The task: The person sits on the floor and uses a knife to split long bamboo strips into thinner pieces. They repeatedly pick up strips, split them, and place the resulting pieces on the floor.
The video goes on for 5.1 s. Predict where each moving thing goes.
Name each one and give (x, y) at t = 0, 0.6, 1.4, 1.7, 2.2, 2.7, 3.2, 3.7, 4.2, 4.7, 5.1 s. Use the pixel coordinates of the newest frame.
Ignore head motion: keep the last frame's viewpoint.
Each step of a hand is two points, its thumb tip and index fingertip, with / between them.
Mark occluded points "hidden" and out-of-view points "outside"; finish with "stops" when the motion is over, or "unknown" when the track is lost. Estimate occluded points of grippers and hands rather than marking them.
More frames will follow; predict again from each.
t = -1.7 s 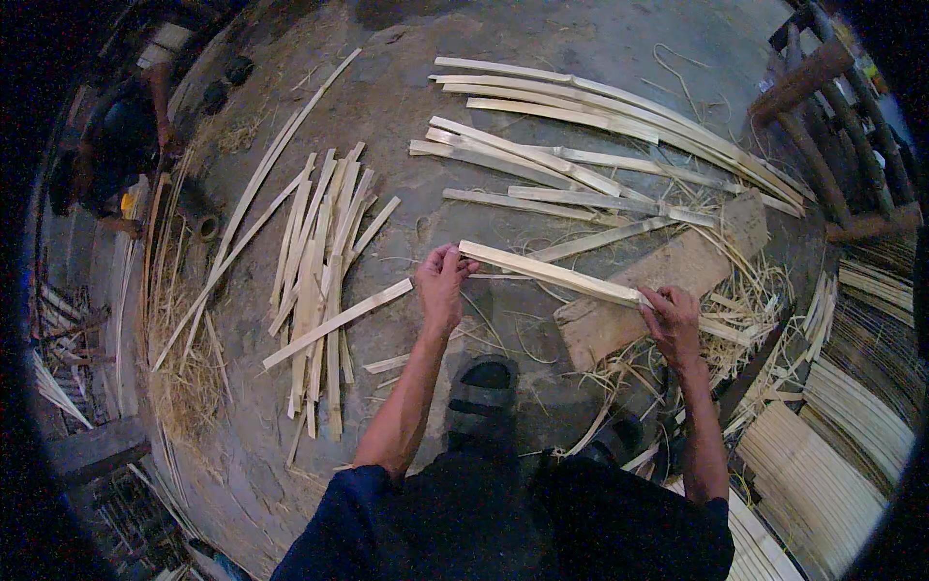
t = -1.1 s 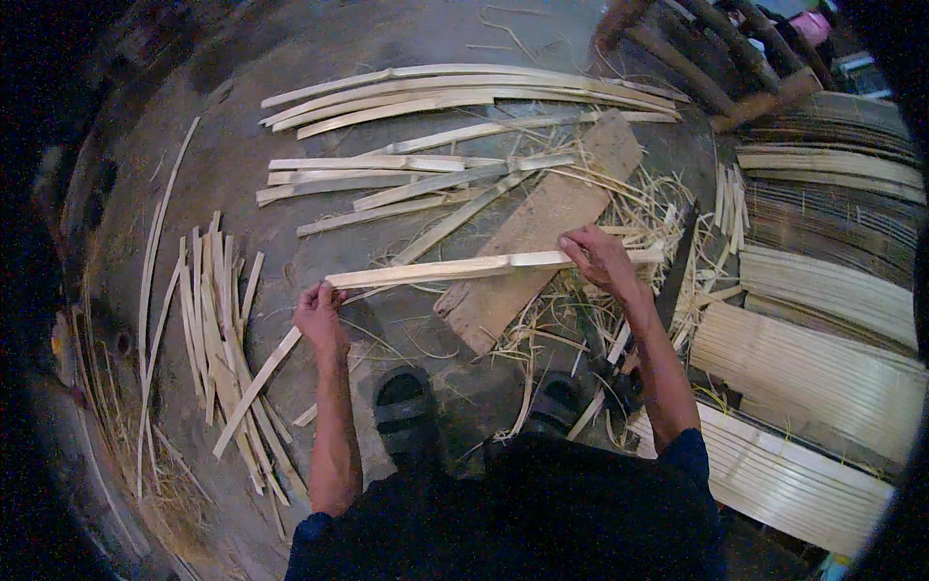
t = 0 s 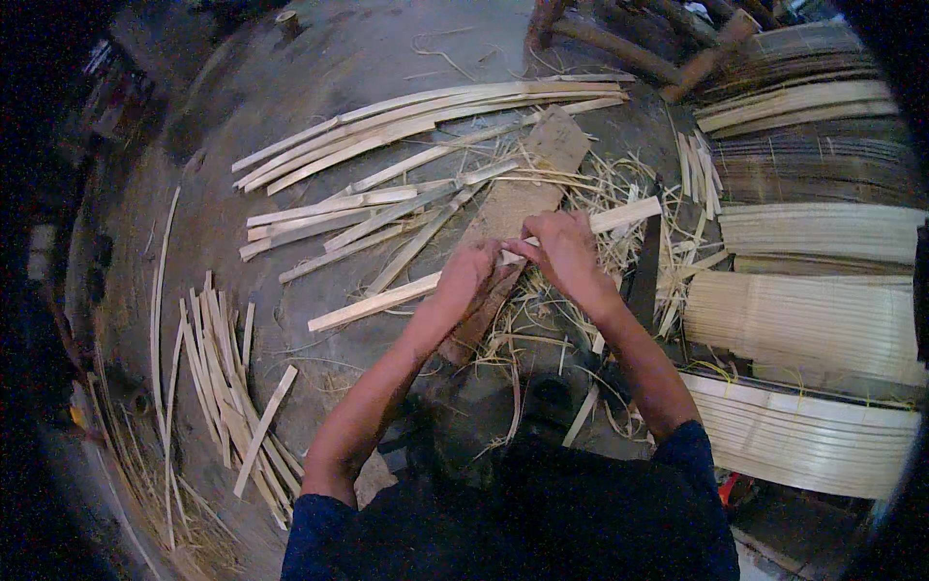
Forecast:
hand saw: (642, 290) (647, 288) (650, 289) (575, 287) (555, 291) (556, 286) (528, 257) (647, 218) (621, 202) stops
short bamboo measuring strip: (414, 289) (405, 281) (442, 248) (428, 260) (432, 261) (423, 264) (421, 265) (437, 200) (254, 207) (273, 384) (259, 419)
medium bamboo strip: (472, 267) (467, 232) (489, 222) (486, 219) (493, 220) (488, 217) (472, 216) (420, 211) (217, 234) (263, 390) (255, 428)
short bamboo piece: hidden hidden hidden hidden hidden hidden hidden (575, 185) (536, 177) (724, 144) (699, 166)
left hand: (504, 267)/(495, 258) (479, 251)/(454, 248) (503, 221)/(491, 219) (472, 224)/(470, 218) (484, 225)/(478, 217) (476, 222)/(471, 218) (483, 215)/(481, 216) (512, 123)/(499, 129) (362, 146)/(350, 138) (366, 370)/(363, 365) (338, 377)/(335, 374)
right hand: (514, 245)/(531, 239) (617, 375)/(621, 366) (643, 390)/(649, 380) (591, 364)/(605, 322) (593, 396)/(600, 359) (597, 376)/(600, 340) (580, 356)/(584, 323) (646, 295)/(659, 271) (564, 204)/(569, 194) (720, 164)/(728, 154) (571, 189)/(571, 178)

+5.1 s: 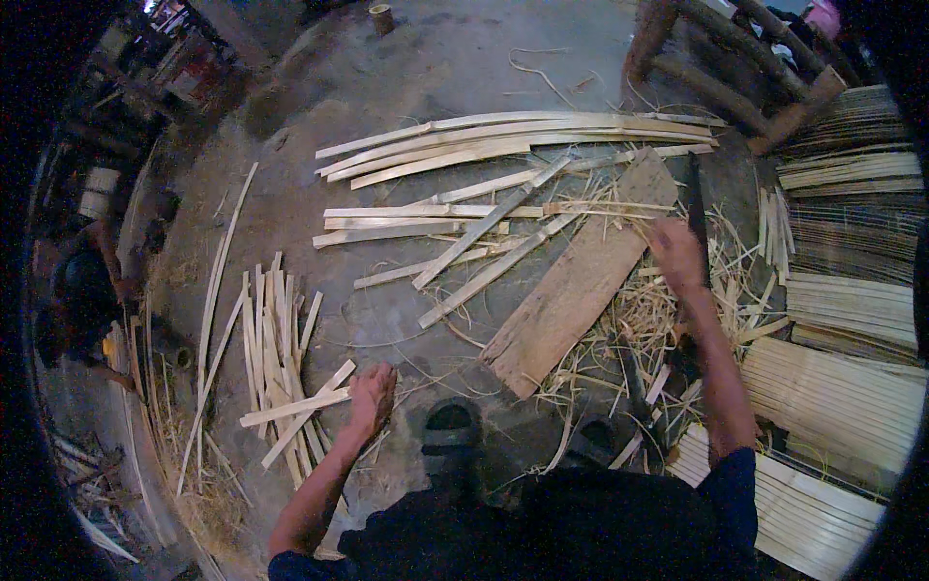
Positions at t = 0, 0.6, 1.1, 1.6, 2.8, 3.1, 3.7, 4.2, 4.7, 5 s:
short bamboo measuring strip: (305, 405) (416, 214) (578, 172) (615, 215) (487, 256) (512, 247) (465, 276) (443, 282) (439, 287) (455, 292)
medium bamboo strip: (298, 411) (380, 313) (413, 302) stops
long bamboo strip: (515, 138) (515, 138) (515, 138) (510, 172) (554, 303) (559, 299) (546, 294) (554, 291) (546, 293) (569, 299)
wide bamboo slat: (440, 161) (440, 161) (440, 161) (456, 198) (435, 195) stops
left hand: (392, 380)/(389, 376) (501, 316)/(503, 303) (419, 168)/(416, 156) (410, 200)/(397, 184) (467, 326)/(467, 319) (435, 300)/(422, 279) (370, 291)/(365, 282) stops
right hand: (651, 236)/(652, 224) (526, 224)/(516, 208) (635, 241)/(639, 231) (666, 296)/(674, 282) (569, 291)/(563, 274) (578, 295)/(577, 283) (553, 295)/(543, 274) (528, 294)/(514, 278) (520, 295)/(507, 281) (548, 276)/(548, 269)

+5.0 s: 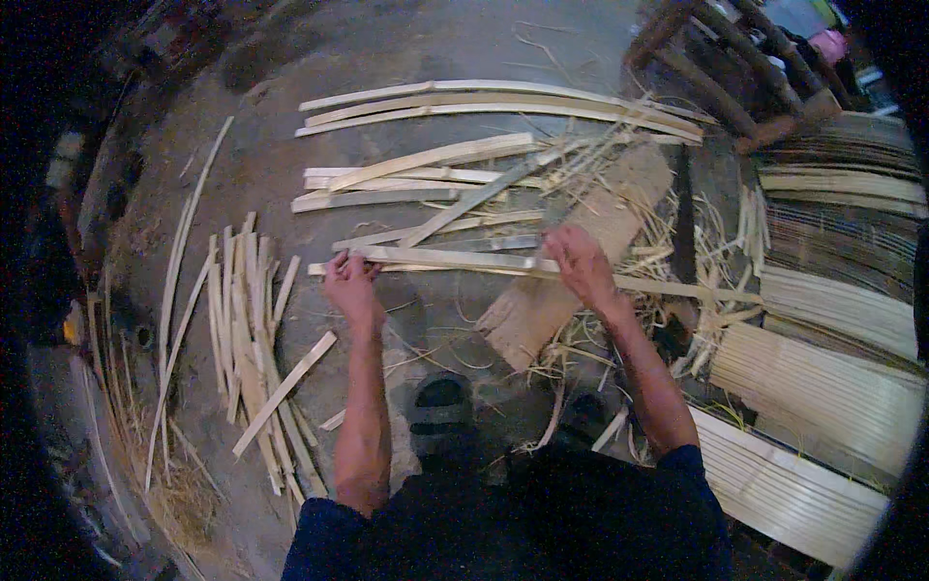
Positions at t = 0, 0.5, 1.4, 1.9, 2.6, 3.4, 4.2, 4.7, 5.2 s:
hand saw: (682, 247) (682, 247) (682, 247) (682, 247) (675, 260) (787, 323) (637, 275) (634, 304) (651, 331)
short bamboo measuring strip: (453, 259) (483, 265) (476, 266) (477, 264) (493, 249) (503, 245) stops
long bamboo strip: (559, 273) (587, 274) (646, 250) (666, 243) (639, 209) (651, 206) (633, 205) (620, 198) (620, 199)
left hand: (358, 256)/(350, 251) (358, 259)/(352, 255) (566, 268)/(559, 228) (569, 266)/(568, 245) (592, 235)/(572, 221) (594, 217)/(579, 223) (568, 217)/(564, 222) (573, 209)/(563, 211) (568, 204)/(557, 211)
right hand: (551, 248)/(551, 241) (589, 262)/(593, 264) (591, 240)/(597, 238) (580, 246)/(588, 237) (648, 344)/(663, 321) (721, 425)/(721, 415) (639, 384)/(652, 349) (641, 387)/(653, 351) (653, 426)/(660, 399)

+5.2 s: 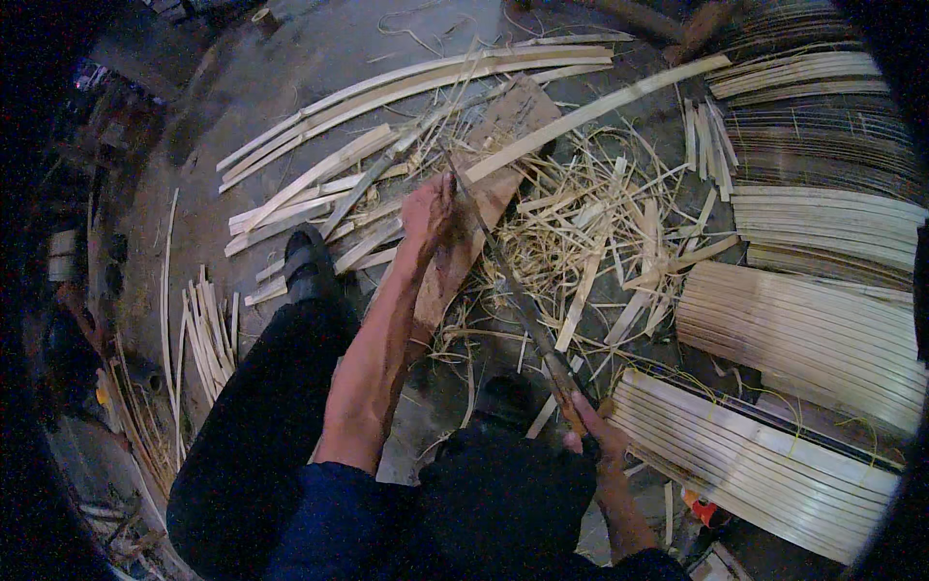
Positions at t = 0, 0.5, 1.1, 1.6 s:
hand saw: (517, 298) (527, 312) (537, 247) (656, 275)
short bamboo measuring strip: (385, 235) (387, 237) (303, 161) (328, 169)
long bamboo strip: (508, 154) (393, 237) (310, 157) (337, 167)
left hand: (449, 177)/(446, 186) (454, 177)/(449, 186) (459, 38)/(434, 33) (443, 141)/(434, 107)
right hand: (563, 409)/(574, 376) (558, 414)/(573, 380) (564, 353)/(581, 320) (640, 385)/(659, 357)

